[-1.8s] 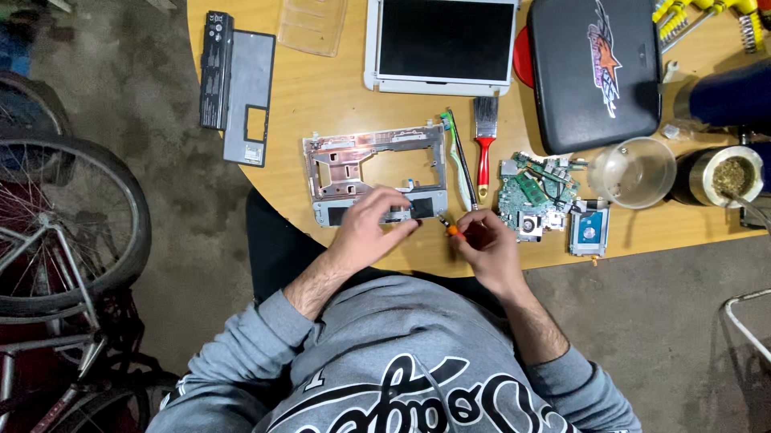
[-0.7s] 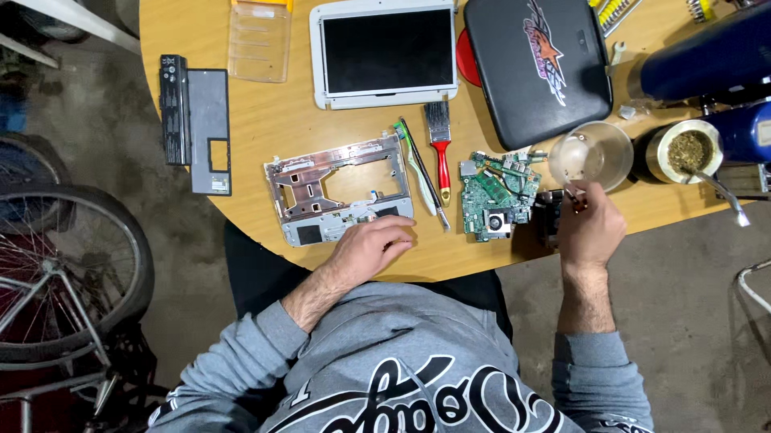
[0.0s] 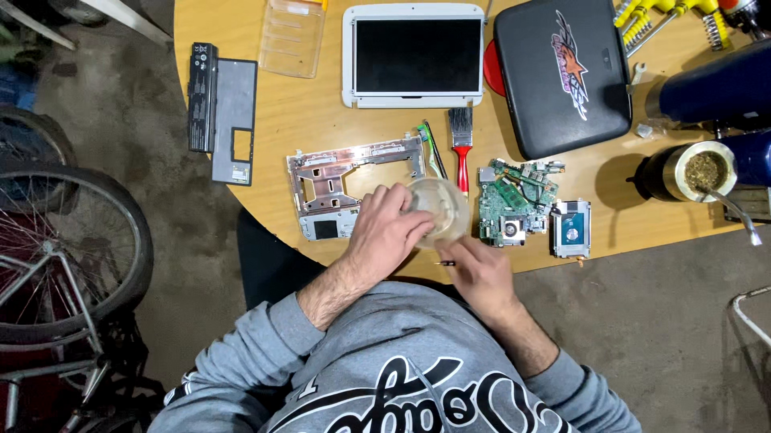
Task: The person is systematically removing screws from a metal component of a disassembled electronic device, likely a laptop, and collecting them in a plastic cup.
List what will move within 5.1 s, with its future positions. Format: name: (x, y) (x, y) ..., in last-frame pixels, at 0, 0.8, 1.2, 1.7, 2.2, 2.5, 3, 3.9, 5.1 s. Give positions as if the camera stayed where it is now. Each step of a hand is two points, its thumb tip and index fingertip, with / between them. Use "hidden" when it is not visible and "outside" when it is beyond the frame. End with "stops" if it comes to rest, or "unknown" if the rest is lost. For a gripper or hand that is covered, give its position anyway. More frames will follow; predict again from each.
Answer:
clear plastic cup: (436, 213) (430, 213) (409, 208) (424, 204) (445, 205) (458, 205) (472, 155) (469, 139) (469, 139)
red-handled paintbrush: (461, 150) (461, 150) (463, 151) (535, 186) (571, 217) stops
small orange screwdriver: (449, 262) (465, 263) hidden hidden hidden (493, 257) (479, 204) (429, 226) (409, 230)
left hand: (432, 224)/(426, 223) (403, 220)/(407, 197) (381, 213)/(382, 189) (394, 211)/(395, 186) (412, 208)/(415, 183) (424, 210)/(427, 187) (412, 207)/(409, 185) (341, 238)/(332, 227) (378, 231)/(376, 228)
right hand: (443, 254)/(442, 253) (439, 253)/(449, 248) (452, 171)/(471, 176) (528, 201)/(541, 202) (565, 230)/(577, 235) (480, 253)/(475, 233) (470, 199)/(469, 198) (432, 226)/(428, 216) (400, 234)/(402, 225)

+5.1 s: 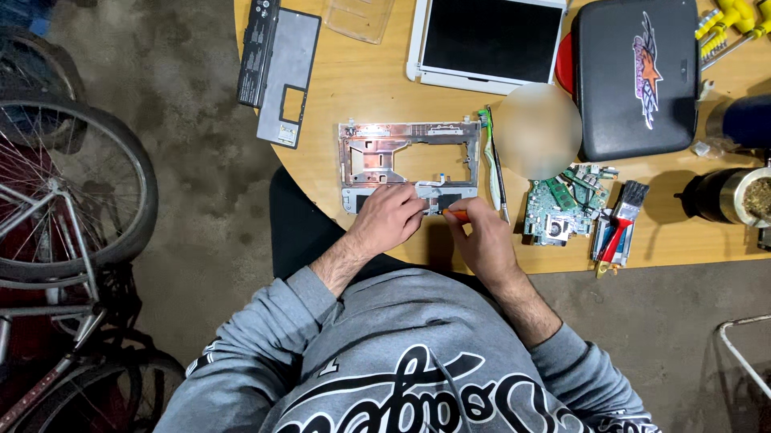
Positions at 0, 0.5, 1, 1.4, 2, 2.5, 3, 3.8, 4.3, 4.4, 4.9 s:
small orange screwdriver: (457, 214) (458, 200) (457, 197) (447, 193) (431, 186) (430, 185) (435, 182) hidden hidden hidden (438, 182)
left hand: (424, 211)/(422, 207) (426, 216)/(428, 195) (425, 216)/(426, 193) (426, 213)/(428, 195) (419, 217)/(425, 195) (419, 217)/(424, 196) (405, 213)/(408, 189) (396, 213)/(394, 185) (397, 213)/(395, 187) stops
right hand: (445, 217)/(450, 208) (449, 198)/(451, 191) (448, 196)/(449, 190) (446, 195)/(449, 187) (432, 181)/(441, 178) (428, 184)/(433, 179) (437, 184)/(435, 175) (432, 185)/(428, 177) (438, 182)/(441, 171) stops

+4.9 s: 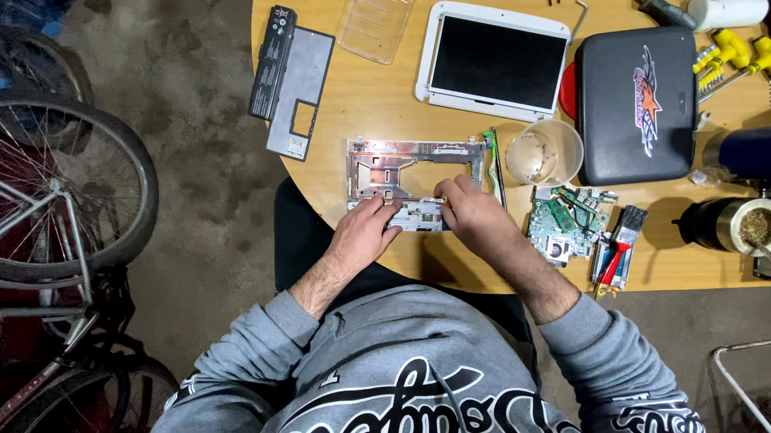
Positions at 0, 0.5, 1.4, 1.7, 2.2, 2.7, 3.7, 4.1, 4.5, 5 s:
small orange screwdriver: (442, 201) (450, 208) (465, 223) (496, 216) (563, 182) (542, 201) (404, 205) (402, 206) hidden hidden
left hand: (401, 230)/(398, 209) (399, 230)/(397, 208) (398, 230)/(398, 206) (398, 231)/(400, 205) (400, 229)/(399, 206) (395, 231)/(394, 205) (368, 226)/(376, 217) (369, 226)/(376, 216) stops
right hand: (443, 205)/(441, 195) (443, 202)/(444, 195) (464, 232)/(465, 211) (499, 226)/(493, 206) (551, 173)/(552, 174) (523, 195)/(531, 194) (401, 209)/(398, 196) (399, 210)/(397, 200) (390, 206)/(386, 204) (387, 205)/(388, 194)

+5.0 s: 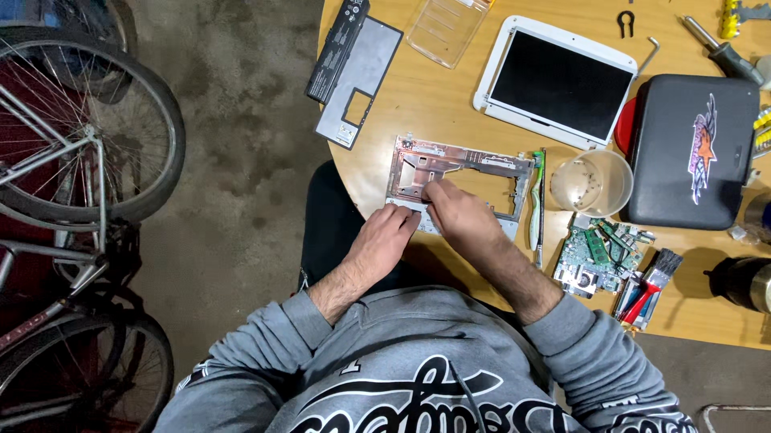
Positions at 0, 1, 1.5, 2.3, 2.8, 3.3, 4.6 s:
left hand: (411, 224)/(418, 217) (409, 238)/(416, 218) (403, 246)/(416, 215) (410, 240)/(418, 218) (410, 239)/(419, 218) (408, 241)/(416, 219) (417, 230)/(418, 220)
right hand: (429, 207)/(432, 197) (427, 205)/(428, 195) (427, 210)/(420, 197) (431, 207)/(431, 191) (425, 207)/(423, 199) (426, 209)/(431, 198) (597, 201)/(595, 199)

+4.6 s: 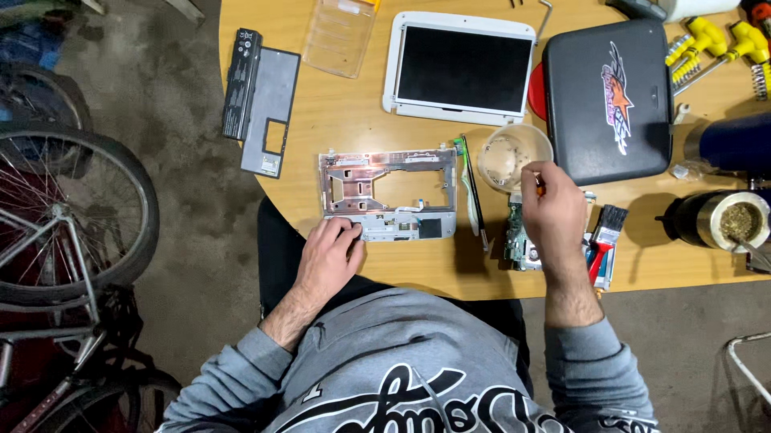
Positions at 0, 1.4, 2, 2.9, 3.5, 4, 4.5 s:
small orange screwdriver: (540, 188) (343, 210) (316, 217) hidden hidden hidden hidden
left hand: (360, 240)/(359, 230) (347, 263)/(336, 237) stops
right hand: (523, 173)/(523, 171) (336, 217)/(334, 208) (319, 222)/(327, 218) (316, 220)/(318, 212) (312, 221)/(311, 213) (319, 229)/(312, 212) (319, 219)/(314, 208)

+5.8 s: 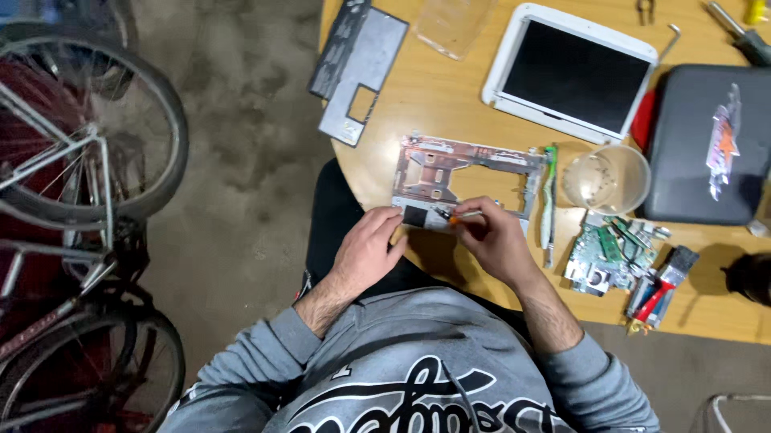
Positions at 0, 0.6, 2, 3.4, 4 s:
small orange screwdriver: (453, 219) (622, 222) (554, 236) (494, 233) hidden
left hand: (404, 237)/(401, 219) (412, 231)/(411, 219) (419, 238)/(417, 229) stops
right hand: (454, 232)/(451, 212) (609, 203)/(609, 202) (555, 247)/(548, 222) (491, 238)/(497, 232) (487, 242)/(482, 233)

